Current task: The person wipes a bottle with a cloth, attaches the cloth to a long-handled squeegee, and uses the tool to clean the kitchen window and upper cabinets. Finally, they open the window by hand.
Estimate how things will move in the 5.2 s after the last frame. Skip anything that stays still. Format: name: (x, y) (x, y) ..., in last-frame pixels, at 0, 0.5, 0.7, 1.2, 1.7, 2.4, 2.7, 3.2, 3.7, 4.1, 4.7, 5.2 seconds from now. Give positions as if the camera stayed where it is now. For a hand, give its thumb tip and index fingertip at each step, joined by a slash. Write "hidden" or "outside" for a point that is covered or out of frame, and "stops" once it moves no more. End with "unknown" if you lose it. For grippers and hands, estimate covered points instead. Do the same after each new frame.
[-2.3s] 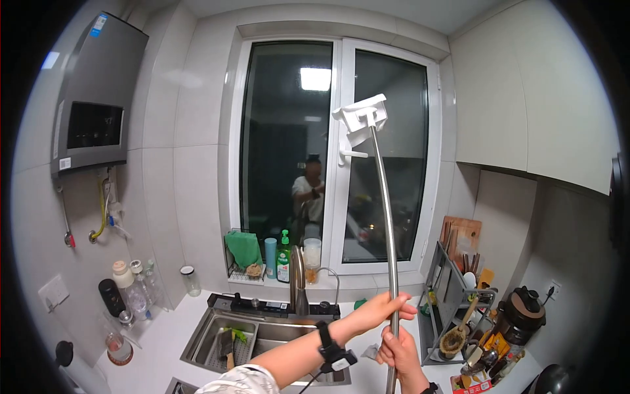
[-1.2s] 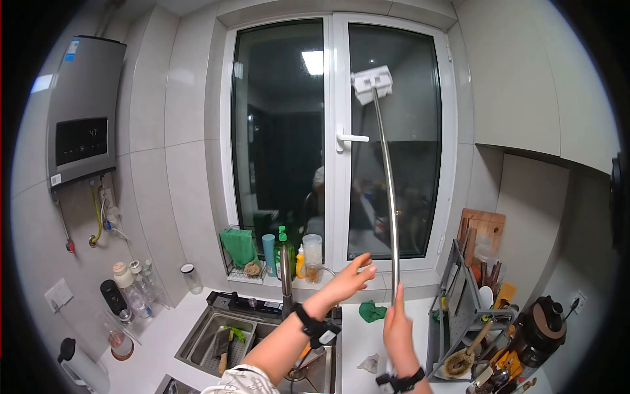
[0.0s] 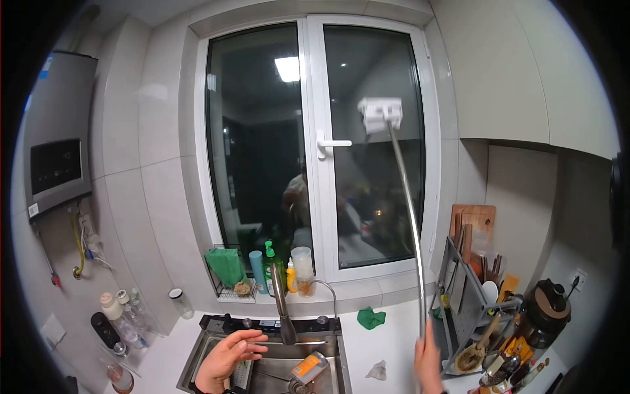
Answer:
long-handled squeegee with white cloth: (409, 202) (423, 118) (428, 186) (433, 190) (427, 135) (417, 294) (413, 283) (398, 217) (394, 219) (384, 261) (391, 322) (411, 325)
left hand: (246, 341)/(257, 333) (227, 354)/(242, 346) (247, 346)/(261, 338) (258, 348)/(268, 340) (296, 338)/(303, 326) (425, 351)/(420, 351) (423, 336)/(419, 341) (405, 254)/(400, 253) (406, 258)/(401, 259) (408, 322)/(400, 323) (423, 371)/(412, 376) (442, 372)/(433, 375)
right hand: (420, 342)/(431, 321) (437, 219)/(447, 198) (430, 311)/(443, 290) (431, 313)/(443, 294) (430, 227)/(441, 211) outside outside/(417, 393) (391, 342)/(404, 322) (406, 344)/(417, 322) (412, 389)/(422, 372) outside outside

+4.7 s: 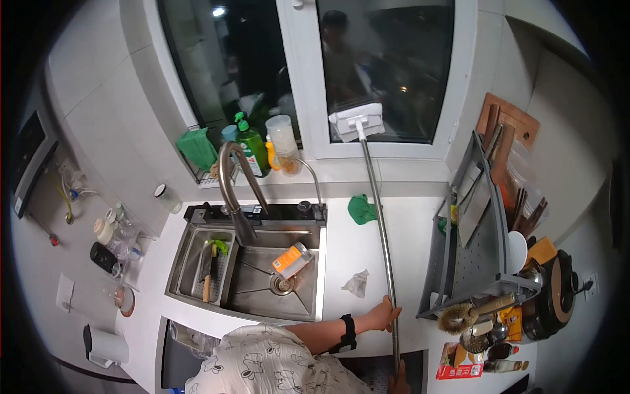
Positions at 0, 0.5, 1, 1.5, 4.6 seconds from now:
long-handled squeegee with white cloth: (382, 227) (408, 234) (418, 229) (414, 229) hidden
left hand: (403, 307)/(390, 307) (425, 314)/(415, 311) (423, 312)/(417, 308) (416, 308)/(413, 309) unknown
right hand: (391, 378)/(402, 365) (406, 384)/(414, 380) (403, 380)/(411, 375) (394, 374)/(403, 364) unknown

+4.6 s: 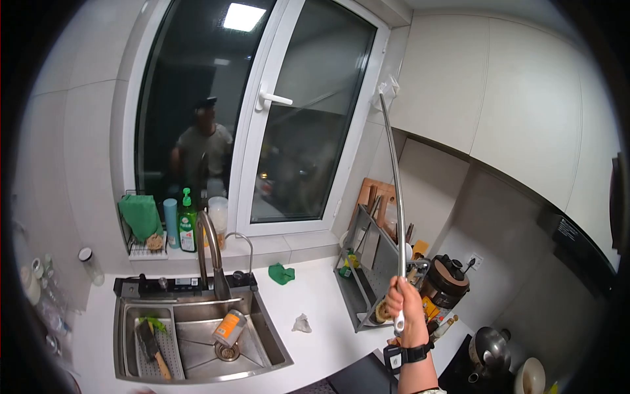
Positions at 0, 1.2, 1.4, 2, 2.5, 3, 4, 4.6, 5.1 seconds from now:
long-handled squeegee with white cloth: hidden (415, 131) (403, 130) (394, 115) (386, 92) (385, 87) (387, 122) (365, 205) (346, 248)

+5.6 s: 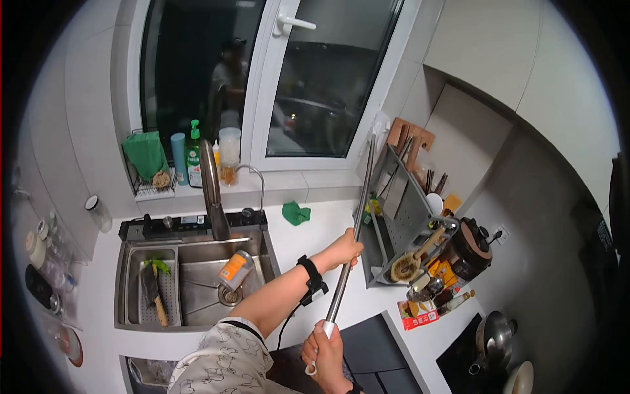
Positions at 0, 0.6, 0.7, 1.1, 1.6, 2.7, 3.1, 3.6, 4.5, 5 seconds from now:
long-handled squeegee with white cloth: (361, 207) (408, 158) (410, 156) (425, 135) (536, 107) (565, 265) (304, 154) (64, 157) (102, 205) (159, 232)
white-framed window sash with handle: (330, 61) (330, 61) (330, 61) (330, 61) (330, 61) (330, 61) (330, 61) (330, 61) (332, 50) (319, 74)
left hand: (361, 246)/(357, 238) (413, 202)/(410, 191) (416, 196)/(413, 185) (428, 175)/(427, 163) (531, 171)/(525, 151) (529, 351)/(532, 341) (313, 258)/(337, 231) (79, 212)/(105, 195) (168, 299)/(170, 306) (190, 318)/(184, 324)
right hand: (319, 326)/(318, 329) (369, 313)/(367, 313) (376, 308)/(372, 306) (391, 284)/(384, 282) (482, 313)/(480, 295) outside (297, 384)/(297, 374) (320, 144)/(314, 129) (295, 30)/(299, 20) (345, 29)/(350, 16)

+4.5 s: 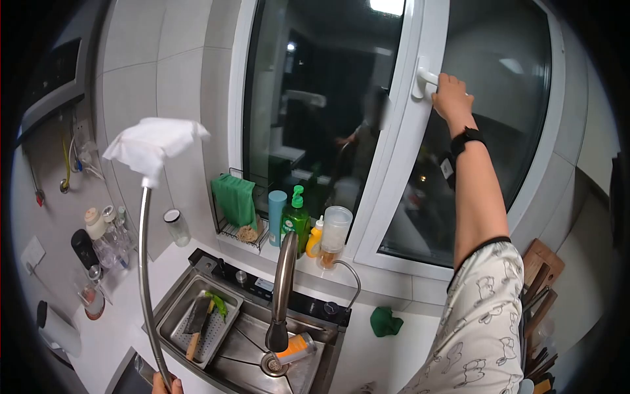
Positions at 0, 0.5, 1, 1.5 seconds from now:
long-handled squeegee with white cloth: (144, 261) (209, 304) (194, 269) (136, 216)
white-framed window sash with handle: (487, 138) (469, 172) (520, 210) (542, 209)
left hand: (176, 381)/(176, 384) (200, 391)/(193, 388) outside/(183, 393) (138, 373)/(153, 374)
right hand: (439, 94)/(443, 81) (504, 106)/(510, 85) (579, 165)/(584, 138) (500, 237)/(501, 228)

